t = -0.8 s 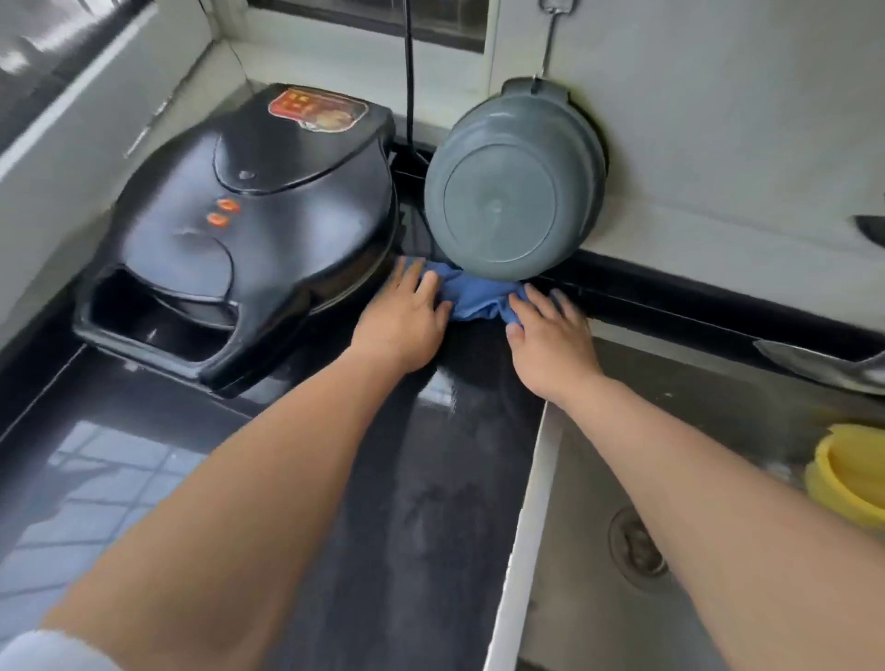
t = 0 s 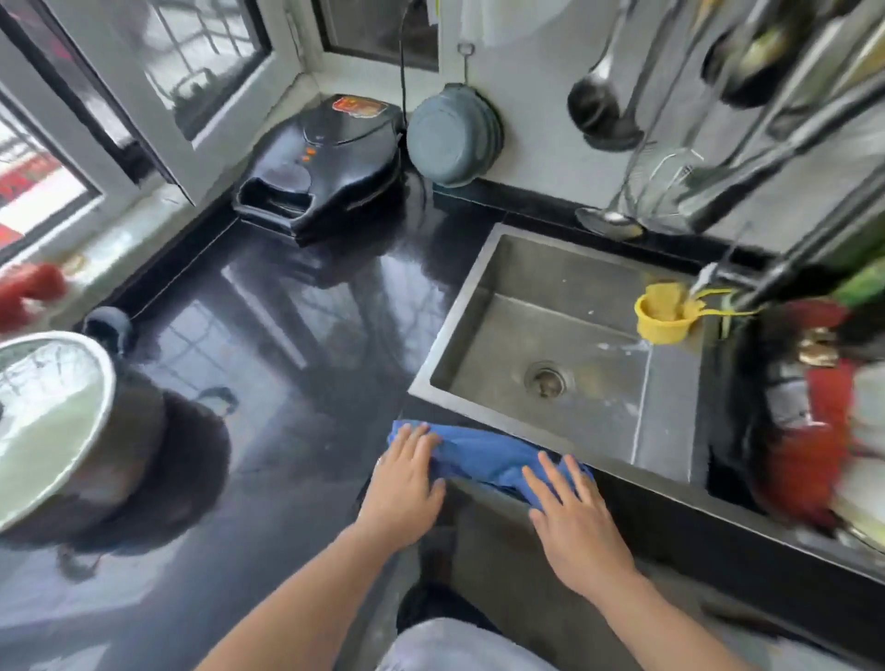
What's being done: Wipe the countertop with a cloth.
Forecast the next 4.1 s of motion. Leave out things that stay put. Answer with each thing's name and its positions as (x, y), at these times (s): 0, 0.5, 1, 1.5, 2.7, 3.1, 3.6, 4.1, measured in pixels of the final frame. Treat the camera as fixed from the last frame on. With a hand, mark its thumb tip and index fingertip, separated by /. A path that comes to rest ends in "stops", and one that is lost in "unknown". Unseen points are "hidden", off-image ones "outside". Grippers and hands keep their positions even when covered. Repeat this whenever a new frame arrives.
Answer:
blue cloth: (484, 457) (593, 502) (608, 499) (613, 448) (602, 456) (632, 392) (558, 500) (557, 485)
left hand: (437, 484)/(435, 443) (492, 462)/(502, 453) (531, 429)/(525, 444) (524, 405)/(540, 394) (490, 378)/(491, 359) (523, 291)/(517, 287) (421, 496)/(443, 492) (478, 472)/(487, 447)
right hand: (537, 510)/(534, 485) (704, 561)/(687, 544) (733, 468)/(720, 473) (782, 439)/(767, 411) (772, 495)/(776, 422) (847, 382)/(829, 359) (673, 628)/(649, 615) (641, 556)/(639, 502)

